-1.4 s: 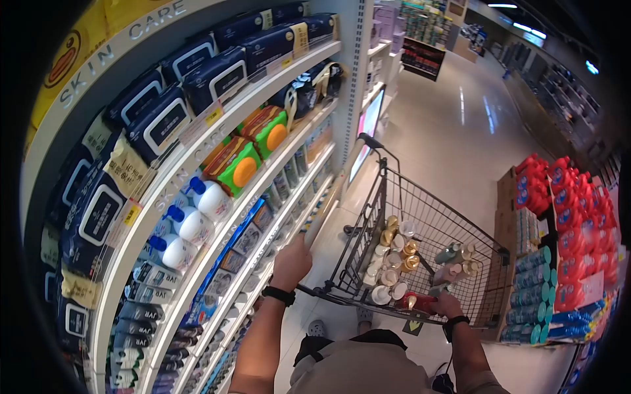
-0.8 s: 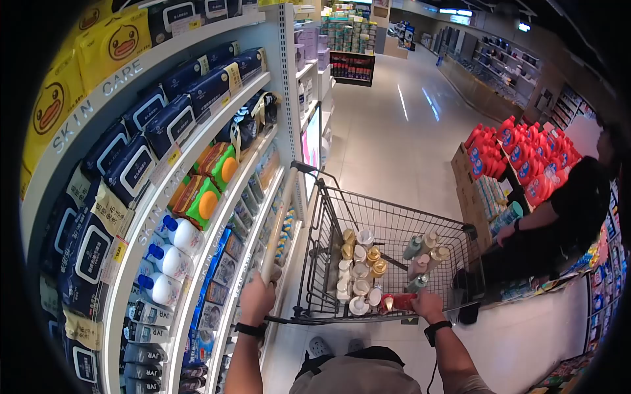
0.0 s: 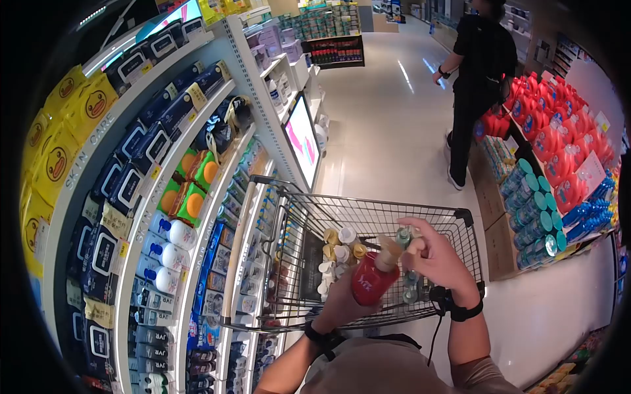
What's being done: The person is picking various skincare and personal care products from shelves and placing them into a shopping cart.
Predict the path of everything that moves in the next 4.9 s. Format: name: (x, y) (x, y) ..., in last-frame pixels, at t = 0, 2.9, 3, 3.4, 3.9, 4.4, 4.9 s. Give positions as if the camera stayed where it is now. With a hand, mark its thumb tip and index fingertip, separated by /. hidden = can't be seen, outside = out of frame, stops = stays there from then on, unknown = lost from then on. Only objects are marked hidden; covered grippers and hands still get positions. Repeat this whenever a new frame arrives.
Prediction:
wire shopping cart: (360, 258) hidden outside outside outside outside outside
red pump bottle with gold cap: (373, 278) hidden outside outside hidden hidden hidden

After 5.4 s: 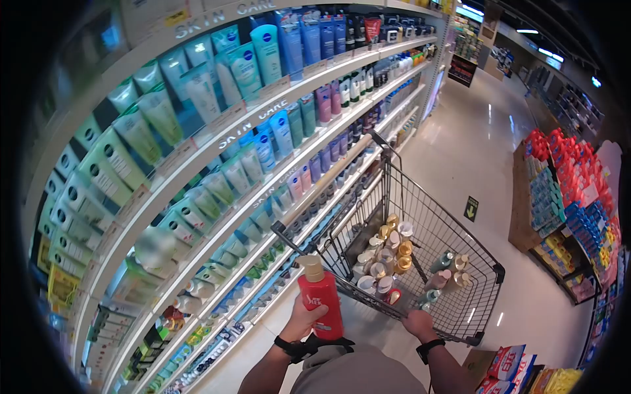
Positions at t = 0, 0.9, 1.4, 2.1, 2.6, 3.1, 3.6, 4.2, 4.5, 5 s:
wire shopping cart: (406, 258) (376, 381) (339, 365) outside outside outside outside outside outside outside
red pump bottle with gold cap: (320, 301) outside outside outside outside (389, 390) stops
left hand: (327, 306)/(326, 287) outside (215, 330)/(204, 315) (191, 380)/(184, 376) outside outside/(174, 389) outside outside outside outside
right hand: (402, 319)/(405, 317) outside outside outside outside outside outside outside outside outside

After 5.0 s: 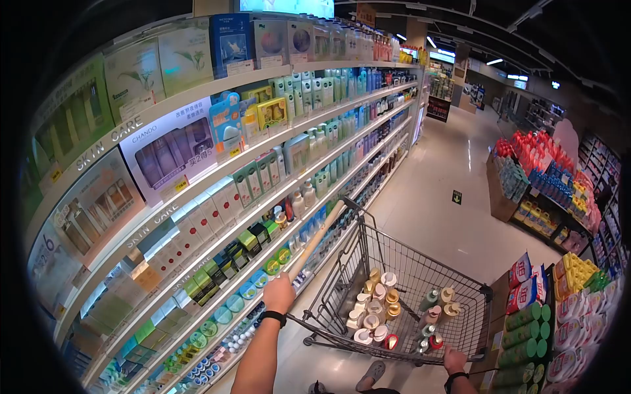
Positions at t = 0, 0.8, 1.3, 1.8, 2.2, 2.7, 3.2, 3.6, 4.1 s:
wire shopping cart: (399, 300) (387, 342) (399, 363) outside outside outside outside outside outside
left hand: (289, 286)/(284, 282) (257, 316)/(251, 310) (240, 345)/(235, 339) (222, 380)/(233, 366) (213, 384)/(220, 369) (201, 383)/(199, 379) (197, 389)/(195, 387) stops
right hand: (447, 346)/(448, 358) (420, 392)/outside outside outside outside outside stops

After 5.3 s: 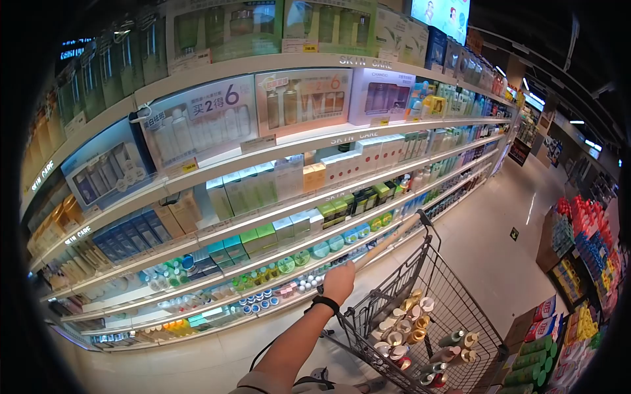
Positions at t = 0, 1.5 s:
wire shopping cart: (426, 320) (428, 356)
left hand: (349, 274)/(348, 270) (311, 299)/(308, 292)

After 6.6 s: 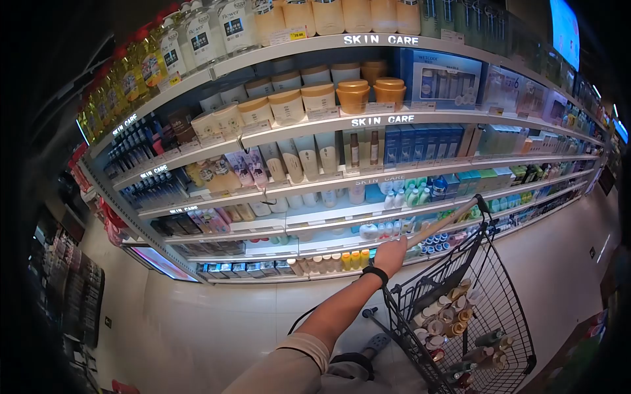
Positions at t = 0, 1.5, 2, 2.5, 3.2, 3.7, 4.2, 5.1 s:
wire shopping cart: (458, 320) (390, 309) (384, 326) (381, 335) (282, 319) (262, 314) (254, 324) (246, 342)
left hand: (398, 251)/(400, 244) (350, 231)/(354, 225) (324, 240)/(326, 234) (284, 258)/(284, 249) (209, 262)/(210, 258) (186, 275)/(185, 271) (176, 290)/(174, 285) (153, 324)/(150, 318)
right hand: (467, 389)/outside outside outside outside outside outside outside outside

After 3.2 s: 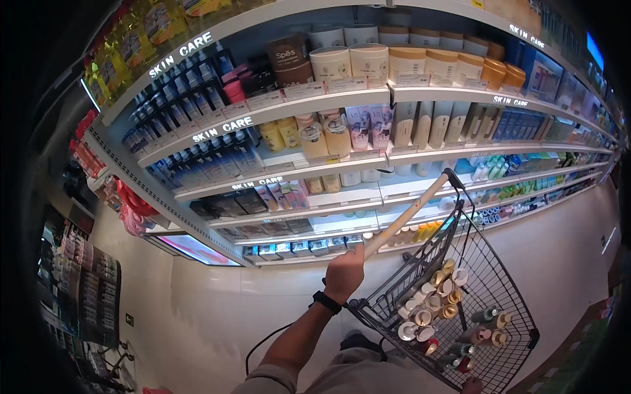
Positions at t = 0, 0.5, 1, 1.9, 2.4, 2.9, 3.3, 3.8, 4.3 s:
wire shopping cart: (454, 305) (426, 306) (416, 320) (407, 345) (365, 351) (315, 349) (274, 342) (262, 326) (251, 318)
left hand: (358, 258)/(359, 252) (311, 282)/(309, 276) (291, 307)/(288, 302) (254, 363)/(247, 357) (226, 381)/(218, 378) (194, 374)/(186, 369) (228, 378)/(222, 369) (261, 369)/(259, 371) (242, 360)/(240, 363)
right hand: (472, 375)/(471, 378) (460, 376)/(463, 379) (456, 378)/(459, 380) (451, 379)/(452, 381) (427, 382)/(430, 383) (382, 384)/(386, 384) (369, 374)/(371, 372) (358, 362)/(360, 361) (364, 362)/(363, 360)

